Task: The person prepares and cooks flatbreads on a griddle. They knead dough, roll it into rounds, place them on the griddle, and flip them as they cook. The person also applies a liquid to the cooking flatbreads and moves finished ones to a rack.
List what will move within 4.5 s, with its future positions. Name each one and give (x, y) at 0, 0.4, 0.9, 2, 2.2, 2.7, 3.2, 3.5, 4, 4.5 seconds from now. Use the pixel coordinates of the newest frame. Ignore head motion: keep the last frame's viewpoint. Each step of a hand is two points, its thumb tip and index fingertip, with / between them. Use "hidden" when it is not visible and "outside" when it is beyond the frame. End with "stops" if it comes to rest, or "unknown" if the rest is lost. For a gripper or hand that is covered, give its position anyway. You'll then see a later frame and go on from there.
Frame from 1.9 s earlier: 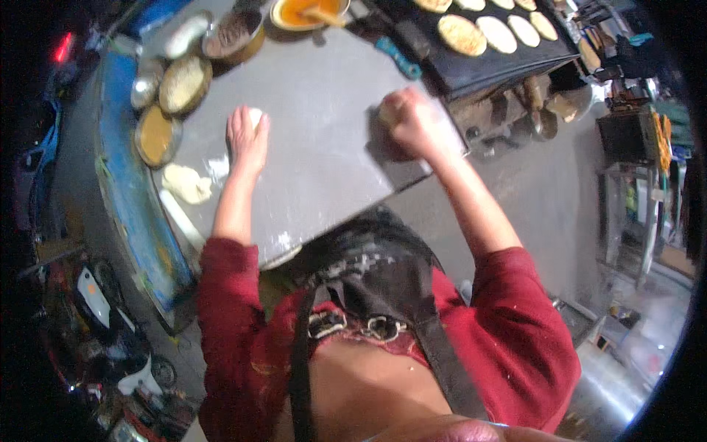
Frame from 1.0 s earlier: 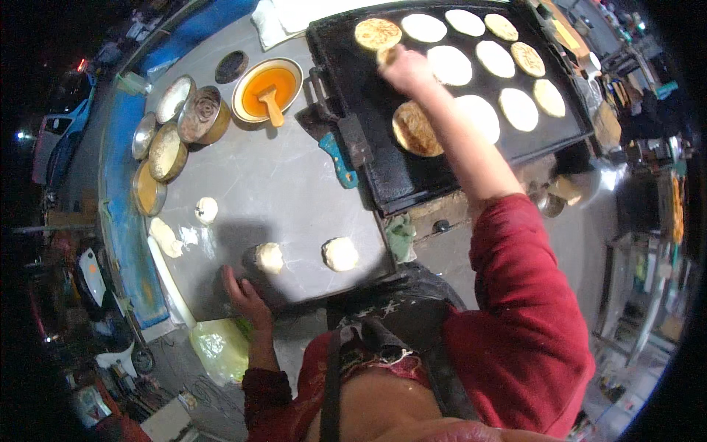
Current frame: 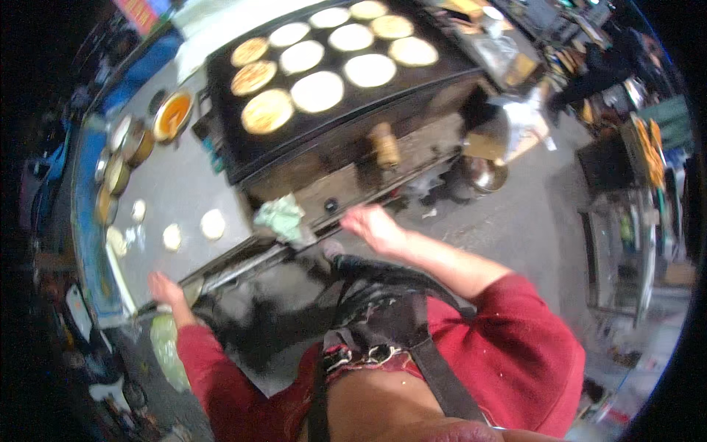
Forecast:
browned flatbread: (250, 51) (250, 51) (250, 51) (250, 51) (245, 46) (304, 64) (396, 149) (389, 115) stops
browned flatbread: (267, 112) (267, 112) (267, 112) (267, 112) (267, 112) (267, 112) (267, 112) (267, 112) (267, 112) (287, 118)
long metal tongs: hidden hidden (494, 58) (284, 52) (285, 45) (393, 64) (446, 178) (433, 144) (364, 117) (356, 135)
wire rack with wooden handle: (383, 144) (383, 144) (386, 143) (377, 140) (378, 138) (385, 140) (415, 202) (411, 205) (404, 198) (400, 204)
left hand: (160, 271)/(152, 272) (302, 292)/(289, 285) (356, 175)/(338, 170) (378, 163)/(362, 164) (379, 159)/(363, 161) (388, 172)/(370, 169) (445, 280)/(428, 275) (448, 285)/(427, 283) (448, 271)/(430, 272) (441, 276)/(412, 274)
right hand: (345, 226)/(348, 227) (514, 205)/(515, 203) (515, 90)/(517, 84) (309, 41)/(302, 54) (303, 51)/(307, 59) (470, 75)/(465, 62) (490, 200)/(482, 204) (460, 165)/(453, 173) (413, 110)/(417, 130) (400, 146)/(404, 153)

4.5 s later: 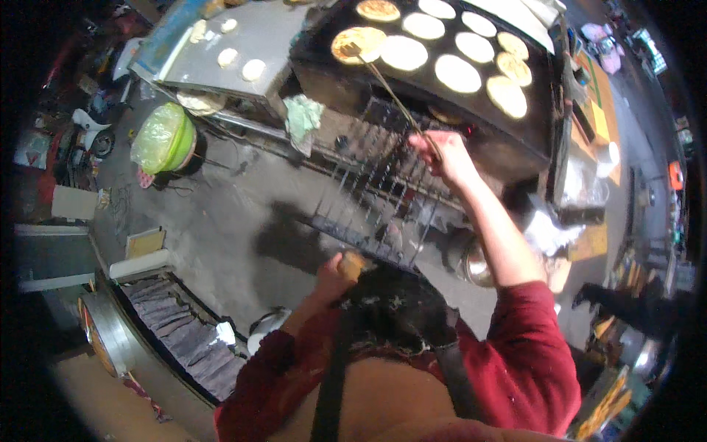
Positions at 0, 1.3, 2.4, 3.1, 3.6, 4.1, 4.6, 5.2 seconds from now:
browned flatbread: (378, 10) (377, 8) (438, 128) stops
browned flatbread: (359, 45) (406, 105) (406, 105) hidden hidden hidden hidden hidden
browned flatbread: (514, 69) (514, 69) (514, 69) (512, 60) (443, 99) (395, 122) (399, 115) (399, 115)
lightly browned flatbread: (507, 96) (507, 96) (507, 96) (507, 96) (507, 96) (507, 96) (509, 94) (459, 137)
long metal tongs: (391, 97) (399, 33) (474, 190) (523, 96) (488, 161) (439, 173) (529, 141) (497, 196)
left hand: (356, 278)/(341, 251) (346, 288)/(336, 270) (336, 276)/(331, 259) (344, 279)/(340, 263) (348, 273)/(346, 256) (344, 273)/(339, 255) (342, 269)/(336, 253) (356, 270)/(349, 254)
right hand: (415, 137)/(415, 148) (422, 45)/(408, 48) (488, 243)/(485, 239) (528, 129)/(521, 134) (518, 226)/(524, 208) (468, 216)/(462, 214) (547, 188)/(534, 194) (535, 256)/(538, 236)

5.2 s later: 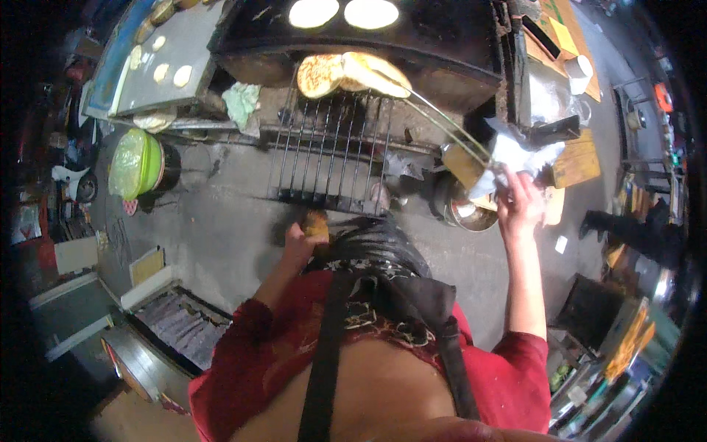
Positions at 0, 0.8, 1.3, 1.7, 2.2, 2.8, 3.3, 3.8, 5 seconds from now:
lightly browned flatbread: outside outside outside (337, 80) (320, 92) hidden hidden hidden hidden
lightly browned flatbread: (376, 74) (351, 105) (351, 105) (351, 105) (351, 105) hidden hidden hidden hidden
long metal tongs: (447, 127) (469, 22) (454, 0) (411, 145) (445, 133) hidden hidden hidden hidden
wire rack with wooden handle: (334, 146) (332, 147) (335, 145) (333, 150) (333, 138) (339, 86) (338, 91) stops
light green cloth: (242, 103) (242, 103) (242, 103) (242, 103) (242, 103) (242, 103) (242, 103) (255, 104) (243, 11)
left hand: (324, 238)/(316, 223) (323, 243)/(308, 222) (327, 250)/(318, 229) (332, 241)/(325, 221) (327, 217)/(324, 206) (339, 110)/(338, 96) (257, 116)/(254, 123) (263, 128)/(261, 122) (174, 88)/(179, 84)
right hand: (508, 187)/(506, 163) (491, 68)/(483, 81) (468, 25)/(460, 32) (447, 184)/(437, 187) (489, 181)/(486, 181) (563, 135)/(563, 133) (550, 202)/(551, 203) (258, 117)/(265, 120) (269, 16)/(269, 2)

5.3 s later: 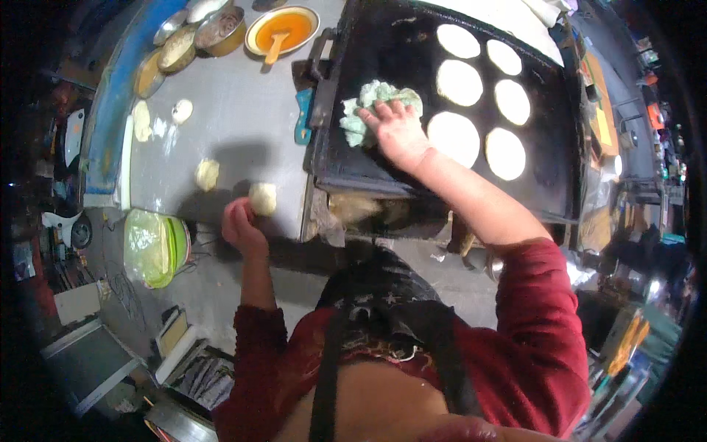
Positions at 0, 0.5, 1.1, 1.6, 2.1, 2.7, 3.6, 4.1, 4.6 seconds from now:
pale flatbread: (460, 82) (460, 82) (460, 82) (460, 82) (460, 82) (460, 82) (460, 82) (461, 77) (405, 68)
pale flatbread: (453, 140) (453, 140) (453, 140) (453, 140) (453, 140) (453, 140) (420, 127) (395, 117) (395, 117)
light green cloth: (378, 109) (376, 21) (485, 128) (538, 114) (534, 108) (353, 219) (331, 217) stops
left hand: (238, 205)/(247, 202) (226, 222)/(239, 226) (220, 201)/(230, 209) (216, 209)/(223, 221) (218, 214)/(227, 223) (231, 191)/(240, 191) (232, 195)/(240, 198) (230, 203)/(238, 211) (232, 210)/(241, 220)
right hand: (382, 125)/(365, 103) (372, 35)/(376, 26) (479, 152)/(491, 133) (540, 123)/(534, 111) (544, 121)/(543, 107) (363, 222)/(368, 205) (386, 148)/(407, 109) (424, 71)/(447, 54) (426, 32)/(437, 19)

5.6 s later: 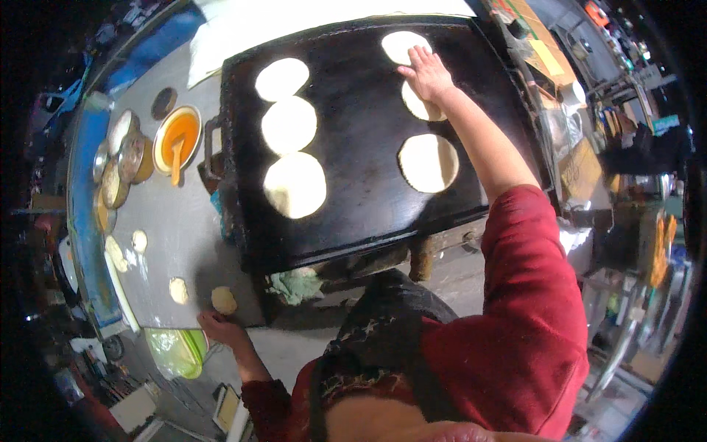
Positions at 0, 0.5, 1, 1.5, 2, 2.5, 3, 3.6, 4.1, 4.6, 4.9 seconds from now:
pale flatbread: (405, 48) (441, 48) stops
pale flatbread: (429, 162) (429, 162) (484, 142) stops
plain dough ball: (178, 291) (178, 291) (178, 291) (178, 291) (187, 273) (159, 286) (118, 246) (120, 236) (150, 192) (131, 199) (125, 215)
small piece of dough: hidden hidden hidden hidden hidden hidden hidden (194, 119) (145, 187) (136, 173) (125, 214)
left hand: (208, 313)/(216, 318) (200, 311)/(211, 318) (216, 312)/(219, 312) (224, 319)/(231, 320) (206, 261)/(210, 250) (150, 264)/(164, 257) (110, 255)/(116, 234) (117, 233)/(125, 225) (141, 185)/(154, 176) (125, 195)/(135, 182) (125, 202)/(136, 191)
right hand: (404, 68)/(414, 49) (423, 110)/(422, 81) (473, 151)/(477, 132) (210, 295)/(207, 280) (167, 289)/(166, 260) (149, 278)/(144, 264) (134, 257)/(136, 246) (193, 129)/(198, 118) (148, 184)/(146, 176) (139, 177)/(141, 168) (128, 213)/(126, 207)

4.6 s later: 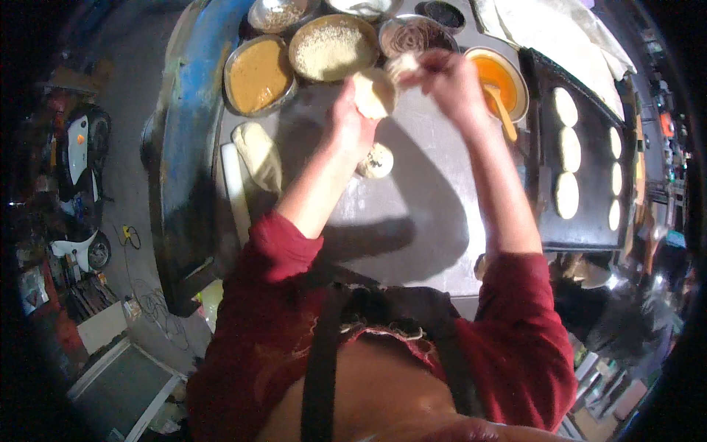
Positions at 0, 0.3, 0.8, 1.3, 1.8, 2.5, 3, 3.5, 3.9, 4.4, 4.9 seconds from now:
plain dough ball: (373, 93) (405, 119) (403, 156) (447, 219) (473, 232) (447, 235) (466, 247) (383, 232) (334, 250) (305, 223) (326, 60)
small piece of dough: (402, 67) (406, 117) hidden hidden hidden hidden hidden hidden hidden hidden hidden
left hand: (349, 78)/(379, 74) (380, 93)/(414, 94) (408, 146)/(420, 136) (428, 208)/(452, 184) (436, 196)/(466, 189) (424, 228)/(434, 192) (437, 229)/(451, 201) (378, 192)/(400, 192) (335, 231)/(355, 234) (284, 216)/(310, 218) (299, 138)/(290, 105)
right hand: (414, 77)/(416, 68) (418, 121)/(424, 112) (427, 199)/(404, 177) (425, 229)/(439, 201) (450, 223)/(451, 206) (446, 245)/(439, 208) (476, 236)/(468, 212) (375, 205)/(357, 178) (326, 205)/(322, 204) (312, 157)/(291, 161) (335, 73)/(327, 47)

